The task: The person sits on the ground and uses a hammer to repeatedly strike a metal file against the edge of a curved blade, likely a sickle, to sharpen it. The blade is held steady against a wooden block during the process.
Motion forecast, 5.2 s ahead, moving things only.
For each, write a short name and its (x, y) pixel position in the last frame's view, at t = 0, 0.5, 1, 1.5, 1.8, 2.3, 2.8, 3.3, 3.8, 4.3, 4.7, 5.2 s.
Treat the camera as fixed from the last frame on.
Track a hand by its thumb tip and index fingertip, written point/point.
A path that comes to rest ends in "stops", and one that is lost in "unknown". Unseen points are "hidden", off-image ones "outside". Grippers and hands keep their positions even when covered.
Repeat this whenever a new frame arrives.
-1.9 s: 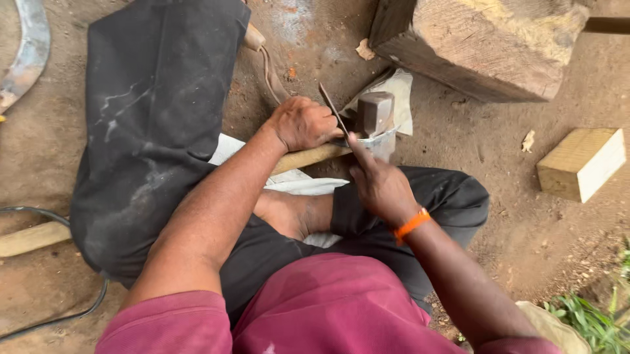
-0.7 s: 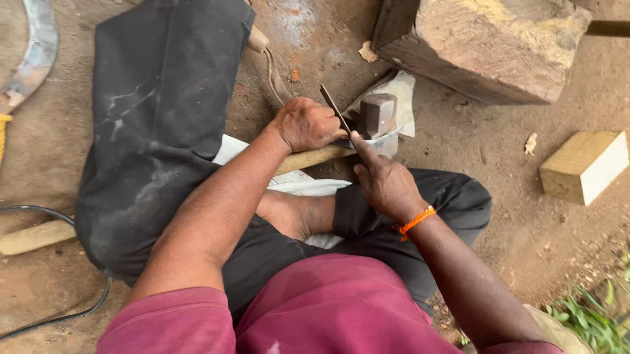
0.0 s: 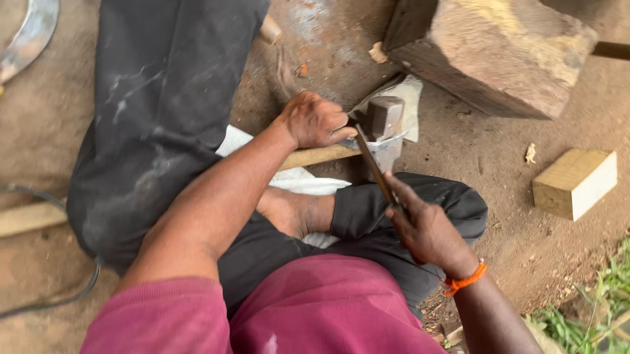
flat metal file: (376, 171) (354, 130) (362, 124) (384, 163) (377, 170) (355, 142) (382, 173) (364, 148) (382, 127) (375, 172) stops
sickle with wooden handle: (293, 93) (293, 99) (286, 95) (298, 87) (300, 96) (292, 97) (304, 85) (299, 88) (296, 88) stops
right hand: (392, 210)/(392, 175) (365, 177)/(366, 138) (374, 167)/(376, 131) (398, 211)/(400, 171) (382, 199)/(382, 162) (371, 188)/(369, 157) (396, 221)/(400, 184) (373, 188)/(373, 153) (385, 172)/(389, 132) (379, 205)/(382, 167) (380, 203)/(378, 167) (398, 213)/(398, 177)

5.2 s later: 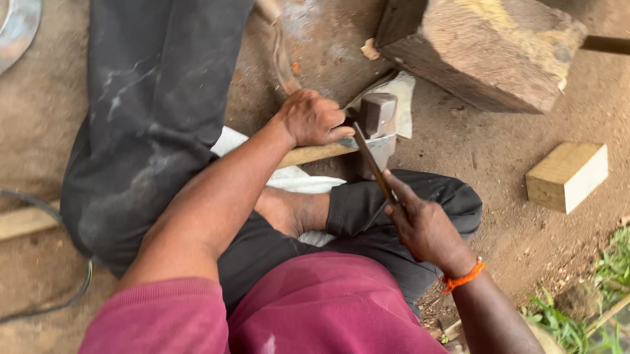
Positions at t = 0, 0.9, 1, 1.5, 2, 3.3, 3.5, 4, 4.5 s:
flat metal file: (374, 167) (355, 124) (369, 119) (376, 168) (359, 134) (376, 168) (376, 168) (358, 121) (363, 105)
right hand: (394, 209)/(395, 173) (367, 165)/(364, 128) (376, 165)/(378, 127) (388, 213)/(392, 175) (366, 178)/(368, 138) (384, 212)/(388, 172) (385, 213)/(388, 174) (363, 167)/(366, 127) (371, 149)/(370, 109)

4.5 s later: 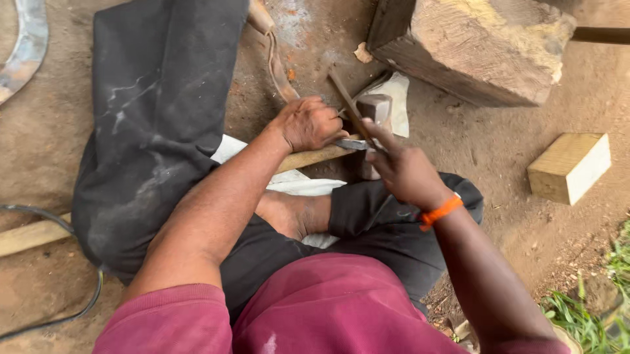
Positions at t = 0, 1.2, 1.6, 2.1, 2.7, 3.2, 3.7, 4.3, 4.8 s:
flat metal file: (355, 115) (354, 141) (389, 134) (372, 160) (355, 131) (371, 174) (361, 152) (346, 127) (368, 173)
right hand: (367, 156)/(363, 119) (369, 189)/(365, 155) (401, 188)/(405, 148) (383, 188)/(377, 153) (371, 164)/(367, 127) (385, 213)/(384, 177) (366, 188)/(364, 154) (354, 163)/(353, 126) (384, 218)/(384, 183)

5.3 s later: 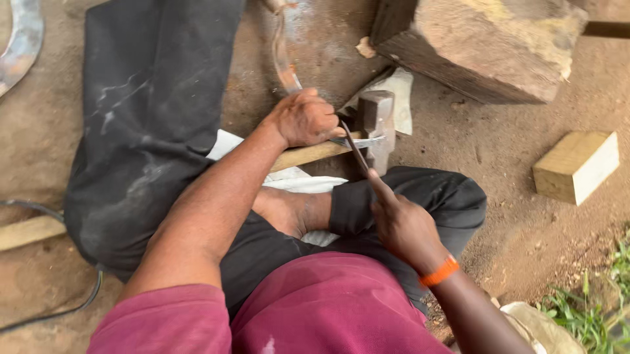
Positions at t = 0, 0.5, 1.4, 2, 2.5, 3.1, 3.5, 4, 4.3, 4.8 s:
flat metal file: (363, 163) (371, 154) (360, 156) (371, 168) (347, 126) (359, 113) (374, 170) (361, 152) (342, 118) (372, 171)
right hand: (367, 200)/(366, 160) (385, 198)/(386, 163) (370, 197)/(368, 158) (389, 205)/(389, 168) (358, 170)/(357, 132) (370, 159)/(370, 121) (390, 216)/(388, 176) (372, 192)/(370, 155) (354, 158)/(350, 118) (387, 217)/(387, 179)

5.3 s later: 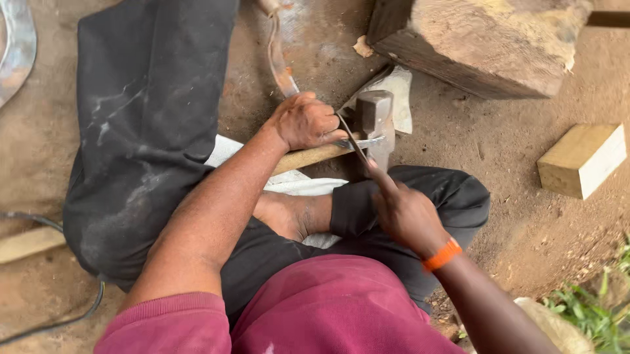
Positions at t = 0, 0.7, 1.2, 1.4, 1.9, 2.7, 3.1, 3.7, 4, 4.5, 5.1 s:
flat metal file: (360, 153) (370, 170) (361, 150) (346, 135) (356, 122) (350, 139) (349, 130) (369, 173) (345, 133) (356, 127) (373, 171)
right hand: (372, 193)/(368, 155) (386, 215)/(386, 177) (364, 190)/(364, 153) (360, 179)/(360, 139) (369, 166)/(367, 129) (367, 183)/(363, 146) (357, 163)/(354, 128) (388, 214)/(385, 176) (359, 177)/(357, 138) (371, 168)/(370, 132) (390, 216)/(387, 175)

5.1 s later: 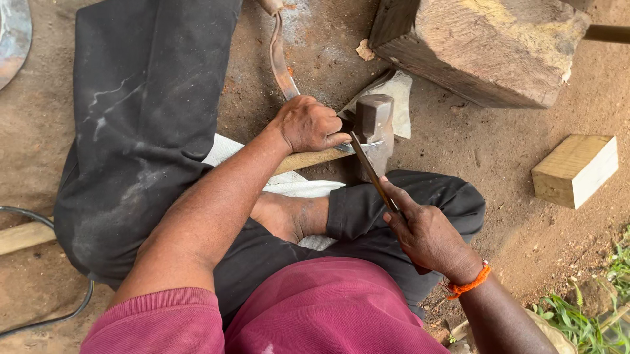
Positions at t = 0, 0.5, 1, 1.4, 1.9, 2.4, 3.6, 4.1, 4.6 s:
flat metal file: (373, 173) (374, 173) (365, 162) (361, 133) (370, 178) (363, 168) (347, 135) (351, 125) (372, 172)
right hand: (390, 219)/(387, 178) (395, 224)/(391, 184) (378, 203)/(373, 163) (375, 177)/(373, 141) (384, 217)/(383, 179) (370, 200)/(364, 162) (362, 178)/(359, 141) (366, 166)/(364, 128) (389, 216)/(388, 177)

